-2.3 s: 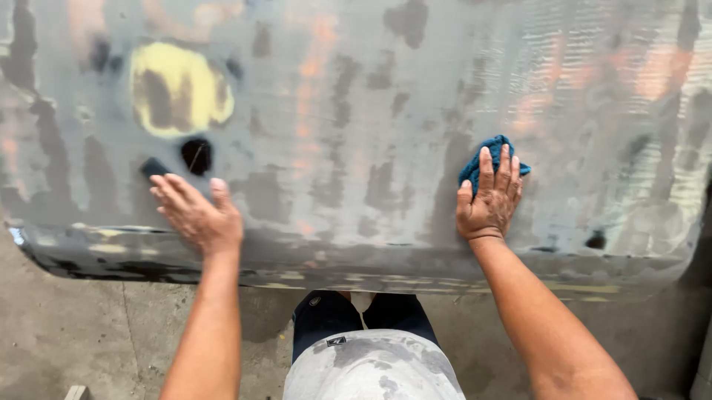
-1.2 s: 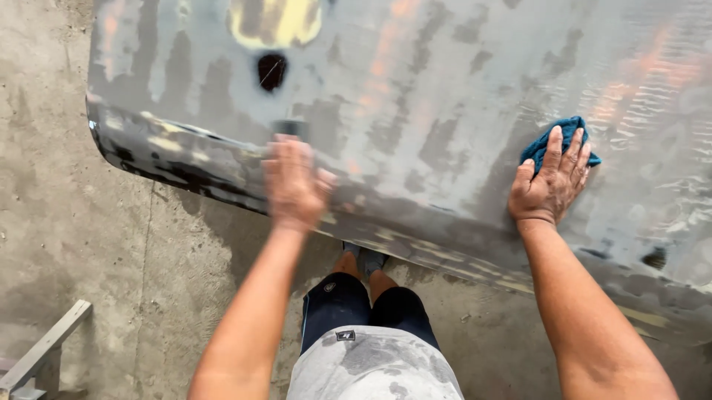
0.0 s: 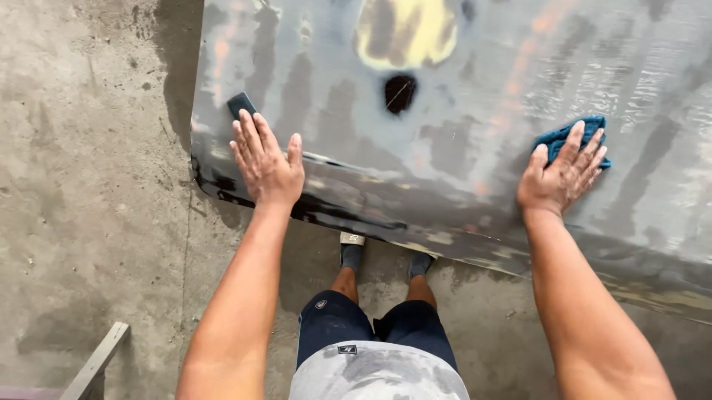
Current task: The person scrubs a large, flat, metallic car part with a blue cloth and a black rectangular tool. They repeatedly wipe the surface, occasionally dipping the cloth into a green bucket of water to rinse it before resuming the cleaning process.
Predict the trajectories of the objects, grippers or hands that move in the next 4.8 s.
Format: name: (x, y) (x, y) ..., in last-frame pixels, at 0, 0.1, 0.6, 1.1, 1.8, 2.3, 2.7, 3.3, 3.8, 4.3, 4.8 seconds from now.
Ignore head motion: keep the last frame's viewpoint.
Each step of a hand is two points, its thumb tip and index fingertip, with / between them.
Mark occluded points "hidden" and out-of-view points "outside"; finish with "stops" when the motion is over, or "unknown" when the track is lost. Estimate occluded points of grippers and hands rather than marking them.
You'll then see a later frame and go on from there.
blue cloth: (572, 144) (555, 124) (560, 98) (560, 98) (553, 87) outside outside outside outside outside outside
black rectangular sanding block: (246, 113) (280, 103) (292, 57) (293, 3) (455, 24) outside outside outside outside outside outside
left hand: (312, 138)/(270, 110) (342, 132)/(292, 105) (357, 88)/(311, 58) (351, 40)/(304, 13) (481, 88)/(456, 32) (492, 25)/outside outside outside outside outside outside
right hand: (528, 149)/(564, 119) (531, 131)/(576, 106) (520, 114)/(561, 77) (518, 115)/(555, 79) (520, 107)/(550, 65) (558, 11)/outside (561, 12)/outside (564, 9)/outside (564, 8)/outside (565, 11)/outside (567, 14)/outside

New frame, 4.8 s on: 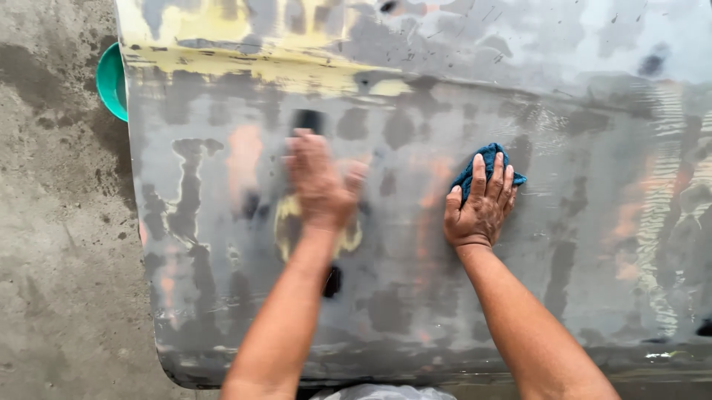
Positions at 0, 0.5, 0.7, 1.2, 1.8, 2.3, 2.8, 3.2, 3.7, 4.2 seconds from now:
blue cloth: (487, 172) (491, 171) (492, 171) (495, 171) (569, 172) (662, 265) (656, 266) (650, 310) (586, 320) (591, 324)
black rectangular sanding block: (308, 128) (266, 158) (417, 207) (256, 174) (456, 223) (667, 245) (557, 253) (551, 345) (521, 363) (505, 355)
left hand: (361, 166)/(312, 135) (322, 186)/(274, 162) (430, 265)/(414, 210) (301, 206)/(259, 179) (456, 267)/(432, 226) (630, 288)/(640, 246) (541, 285)/(521, 245) (523, 371)/(516, 326) (504, 378)/(487, 334) (502, 364)/(484, 332)
right hand: (457, 190)/(480, 156) (461, 189)/(483, 155) (462, 190)/(486, 157) (464, 188)/(497, 155) (537, 197)/(549, 162) (628, 281)/(648, 251) (621, 282)/(645, 253) (615, 324)/(642, 296) (555, 329)/(579, 306) (563, 334)/(583, 309)

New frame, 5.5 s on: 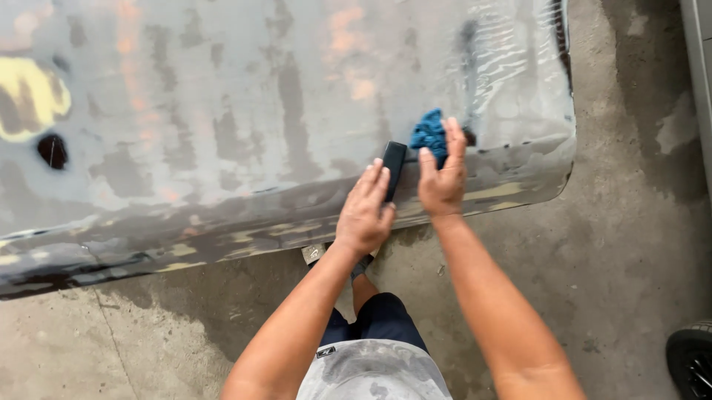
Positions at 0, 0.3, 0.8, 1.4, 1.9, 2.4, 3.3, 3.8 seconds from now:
blue cloth: (432, 137) (316, 165) (327, 141) (331, 129) (382, 126) (399, 114) (412, 186) (536, 186)
black rectangular sanding block: (392, 170) (385, 169) (378, 169) (424, 163) (400, 191) (413, 199) (523, 188) (573, 204)
left hand: (392, 208)/(383, 168) (312, 169)/(315, 155) (342, 148)/(325, 123) (341, 138)/(329, 114) (394, 141)/(382, 110) (411, 126)/(398, 96) (425, 204)/(414, 170) (519, 196)/(548, 181)
right hand: (425, 150)/(449, 121) (325, 197)/(320, 157) (386, 185)/(381, 164) (424, 178)/(423, 160) (402, 206)/(402, 191) (419, 213)/(417, 198) (511, 195)/(527, 181) (561, 212)/(584, 199)

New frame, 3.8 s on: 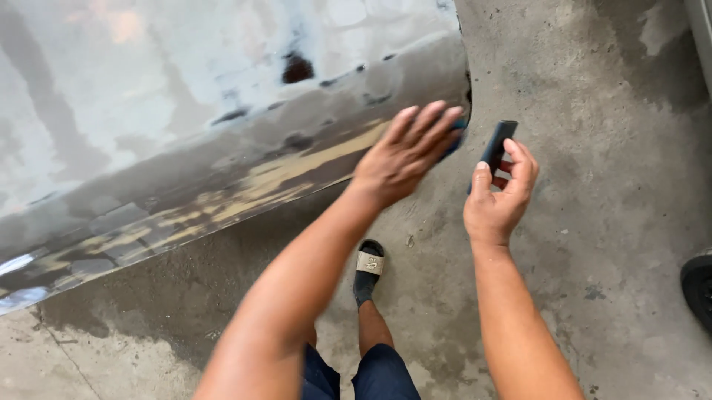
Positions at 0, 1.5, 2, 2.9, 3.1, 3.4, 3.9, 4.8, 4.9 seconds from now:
blue cloth: (445, 136) (161, 119) (206, 103) (195, 133) stops
black rectangular sanding block: (495, 151) (408, 90) (440, 96) (286, 176) (446, 110) (243, 152) (294, 108) (455, 133) (406, 140)
left hand: (427, 153)/(459, 125) (203, 129)/(153, 83) (231, 133)/(210, 86) (222, 147)/(189, 106) (223, 146)/(190, 106) (219, 146)/(187, 106) stops
right hand: (483, 166)/(508, 143) (398, 109)/(413, 74) (421, 120)/(435, 87) (315, 183)/(297, 159) (420, 124)/(432, 94) (267, 179)/(247, 147) (308, 135)/(295, 101) (439, 147)/(458, 121) (399, 156)/(410, 129)

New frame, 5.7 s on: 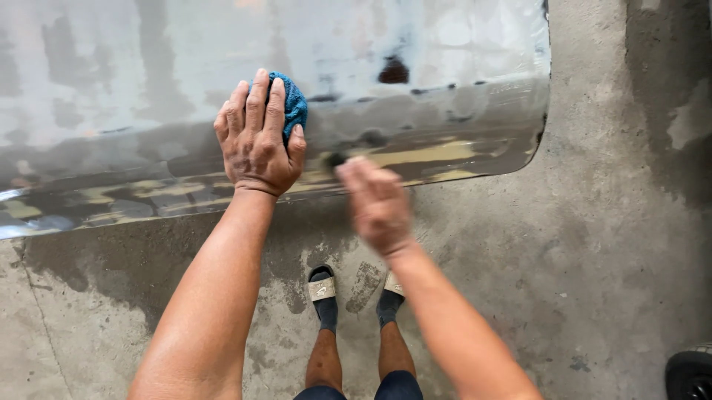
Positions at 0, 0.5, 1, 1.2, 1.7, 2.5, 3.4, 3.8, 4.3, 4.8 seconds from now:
blue cloth: (283, 106) (280, 107) (280, 106) (280, 107) (280, 106) (277, 107) (244, 126) (106, 148) (113, 118) (105, 123)
black rectangular sanding block: (342, 167) (328, 175) (431, 150) (330, 182) (326, 163) (495, 93) (360, 121) (314, 161) (165, 173) (192, 136)
left hand: (294, 126)/(276, 80) (291, 127)/(275, 81) (292, 127)/(276, 82) (294, 127)/(277, 82) (292, 126)/(274, 81) (289, 126)/(271, 81) (254, 159)/(240, 107) (124, 169)/(91, 122) (128, 146)/(97, 99) (126, 146)/(95, 100)
right hand: (357, 185)/(344, 164) (338, 201)/(330, 176) (421, 166)/(431, 141) (354, 199)/(340, 177) (343, 187)/(330, 162) (494, 114)/(503, 82) (358, 149)/(363, 116) (313, 178)/(319, 150) (176, 199)/(170, 171) (201, 164)/(191, 130)

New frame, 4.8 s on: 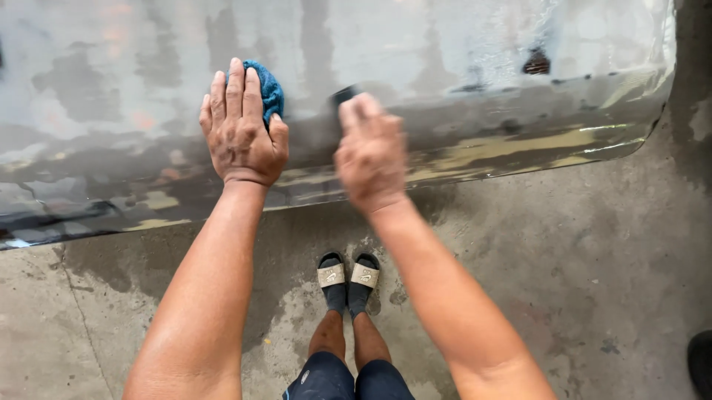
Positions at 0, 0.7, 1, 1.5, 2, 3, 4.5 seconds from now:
blue cloth: (258, 93) (266, 100) (263, 100) (267, 103) (265, 102) (276, 109) (415, 141)
black rectangular sanding block: (349, 104) (324, 178) (521, 156) (450, 153) (339, 168) (583, 85) (626, 102)
left hand: (275, 118)/(250, 69) (279, 125)/(254, 77) (277, 125)/(254, 78) (280, 124)/(257, 78) (279, 126)/(257, 80) (298, 124)/(270, 82) (431, 158)/(417, 123)
right hand: (354, 134)/(350, 99) (355, 189)/(341, 172) (511, 166)/(530, 147) (458, 169)/(449, 155) (365, 183)/(351, 163) (567, 102)/(591, 73) (618, 109)/(640, 86)

